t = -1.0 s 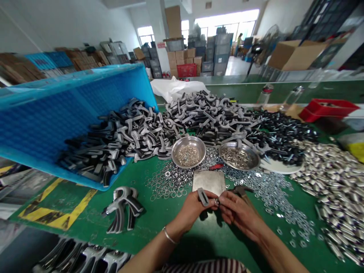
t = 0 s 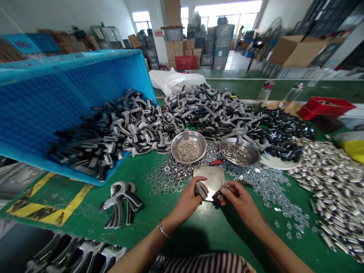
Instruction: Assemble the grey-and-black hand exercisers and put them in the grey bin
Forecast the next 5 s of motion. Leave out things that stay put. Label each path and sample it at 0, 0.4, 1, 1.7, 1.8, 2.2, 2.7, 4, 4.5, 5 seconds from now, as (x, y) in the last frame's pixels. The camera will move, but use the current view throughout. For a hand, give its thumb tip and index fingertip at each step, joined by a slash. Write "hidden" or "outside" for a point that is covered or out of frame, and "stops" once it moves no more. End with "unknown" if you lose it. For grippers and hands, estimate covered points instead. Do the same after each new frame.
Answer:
grey-and-black slotted exerciser handle: (201, 191) (206, 190) (188, 223) (201, 186) (205, 187) (209, 189) (212, 185) (214, 189) (215, 192) (202, 195)
silver metal spring: (219, 196) (218, 190) (191, 199) (200, 183) (202, 183) (206, 184) (205, 172) (207, 179) (212, 186) (201, 189)
black adjusting screw knob: hidden hidden hidden hidden hidden hidden (273, 158) (227, 196) (223, 198) (218, 203)
left hand: (205, 195)/(207, 181) (208, 195)/(206, 183) (188, 205)/(193, 208) (204, 182)/(206, 184) (207, 183)/(209, 184) (212, 184)/(215, 187) (217, 173)/(216, 180) (217, 180)/(218, 186) (220, 190)/(217, 194) (210, 195)/(207, 195)
right hand: (223, 188)/(224, 189) (220, 187)/(221, 188) (193, 191)/(194, 194) (212, 188)/(206, 188) (214, 189)/(209, 190) (219, 202)/(215, 194) (271, 162)/(267, 160) (232, 203)/(227, 194) (228, 203)/(225, 213) unknown

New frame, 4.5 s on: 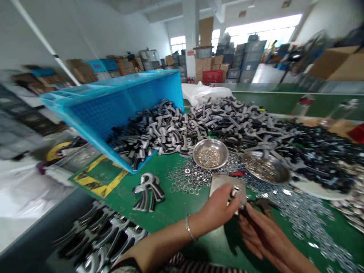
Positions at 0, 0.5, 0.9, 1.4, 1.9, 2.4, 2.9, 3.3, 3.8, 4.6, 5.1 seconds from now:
grey-and-black slotted exerciser handle: (236, 198) (222, 199) (221, 203) (231, 208) (233, 203) (236, 199) (229, 190) (229, 190) (226, 190) (224, 192) (224, 188)
silver metal spring: (234, 193) (221, 193) (221, 198) (230, 204) (229, 195) (237, 194) (236, 191) (235, 189) (233, 186) (233, 186) (238, 187)
black adjusting screw knob: (243, 208) (237, 212) (232, 215) (236, 215) (240, 213) (232, 212) (228, 199) stops
wooden-handled claw hammer: (267, 212) (267, 212) (267, 212) (267, 212) (267, 212) (267, 212) (283, 229) (274, 230) (277, 235) (270, 202) (254, 197)
left hand: (242, 198)/(238, 201) (230, 201)/(227, 201) (227, 203)/(225, 207) (236, 204)/(236, 206) (234, 198)/(235, 201) (239, 199)/(237, 199) (265, 170)/(263, 167) (266, 172)/(263, 169) (232, 180)/(230, 180) (233, 202)/(227, 174) (231, 180)/(227, 161)

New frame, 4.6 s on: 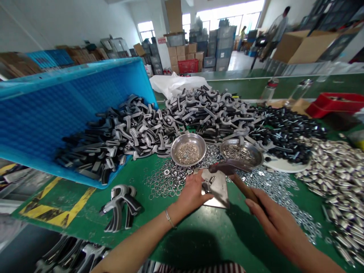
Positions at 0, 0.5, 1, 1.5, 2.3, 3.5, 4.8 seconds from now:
grey-and-black slotted exerciser handle: (206, 187) (205, 183) (203, 187) (216, 182) (205, 225) (207, 221) (209, 194)
grey-and-black hooked exerciser handle: hidden hidden hidden (212, 128) (217, 235) (213, 229) (204, 187)
silver metal spring: (212, 180) (216, 180) (220, 180) (226, 180) (215, 203) hidden hidden
wooden-handled claw hammer: (246, 190) (232, 187) (231, 191) (251, 197) stops
left hand: (213, 196)/(205, 169) (208, 175)/(203, 156) (211, 133)/(212, 133) (210, 137)/(213, 130) (210, 204)/(213, 209) (223, 234)/(209, 207) (240, 156)/(238, 152)
right hand: (244, 202)/(239, 193) (229, 190)/(217, 178) (216, 186)/(211, 182) (228, 182)/(226, 178) (217, 207)/(220, 214) (220, 211)/(216, 208) (235, 156)/(235, 153)

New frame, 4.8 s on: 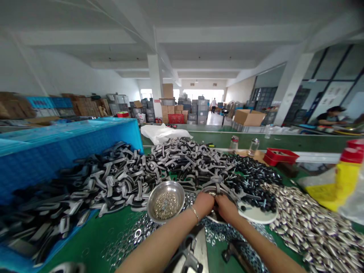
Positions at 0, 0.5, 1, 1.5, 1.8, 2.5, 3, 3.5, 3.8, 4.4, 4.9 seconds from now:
grey-and-black slotted exerciser handle: (188, 256) (188, 256) (188, 256) (187, 264) (191, 258) (181, 242) (176, 256) (176, 257) (178, 251) stops
grey-and-black hooked exerciser handle: (182, 250) (182, 250) (182, 250) (185, 242) (185, 243) (187, 268) (188, 263) (189, 261) (192, 263) stops
wooden-handled claw hammer: (243, 263) (243, 263) (243, 263) outside outside outside outside outside stops
red-handled screwdriver: (194, 209) (194, 209) (194, 209) (194, 209) (194, 209) (194, 209) (193, 219) (209, 222) (201, 225) (193, 210) (202, 225)
left hand: (217, 204)/(215, 199) (200, 209)/(201, 206) (182, 239)/(181, 242) (186, 244)/(185, 246) outside/(190, 254) (182, 253)/(179, 228) (175, 247)/(178, 228) (178, 246)/(178, 241) (183, 266)/(177, 244) stops
right hand: (213, 204)/(212, 200) (214, 213)/(210, 212) (195, 230)/(197, 237) (226, 248)/(229, 246) (239, 262)/(241, 260) (226, 244)/(232, 254) (195, 224)/(195, 224) (194, 223)/(194, 224) (191, 224)/(192, 230) (186, 209)/(186, 218) (192, 226)/(195, 229)

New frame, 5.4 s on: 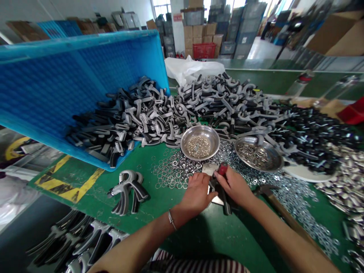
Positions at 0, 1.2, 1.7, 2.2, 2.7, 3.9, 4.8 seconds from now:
grey-and-black hooked exerciser handle: (224, 199) (225, 195) (224, 193) (224, 195) (223, 191) (224, 194) (225, 194)
red-handled screwdriver: (222, 171) hidden hidden (258, 198) stops
left hand: (217, 193)/(213, 180) (195, 147)/(195, 147) (198, 167)/(199, 165) (210, 182)/(208, 179) (217, 183)/(215, 183) (218, 194)/(217, 194) (221, 181)/(220, 182)
right hand: (218, 173)/(220, 177) (196, 149)/(197, 144) (227, 180)/(227, 184) (220, 184)/(219, 185) (230, 194)/(219, 183) (233, 196)/(223, 189) (237, 207)/(235, 208)

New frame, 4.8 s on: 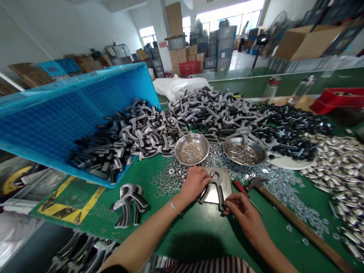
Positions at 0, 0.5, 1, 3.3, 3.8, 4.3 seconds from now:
grey-and-black slotted exerciser handle: (206, 188) (207, 186) (208, 187) (210, 181) (206, 184) (204, 185)
wooden-handled claw hammer: (289, 215) (289, 215) (289, 215) (280, 209) (281, 207) (240, 192)
left hand: (212, 180)/(211, 181) (207, 174)/(208, 174) (208, 177)/(209, 178) (213, 189)/(215, 187) (204, 177)/(205, 177) (197, 172)/(200, 175)
right hand: (228, 201)/(227, 202) (226, 189)/(214, 181) (225, 187)/(213, 180) (285, 223)/(285, 220) (282, 219)/(278, 208) (243, 197)/(235, 182)

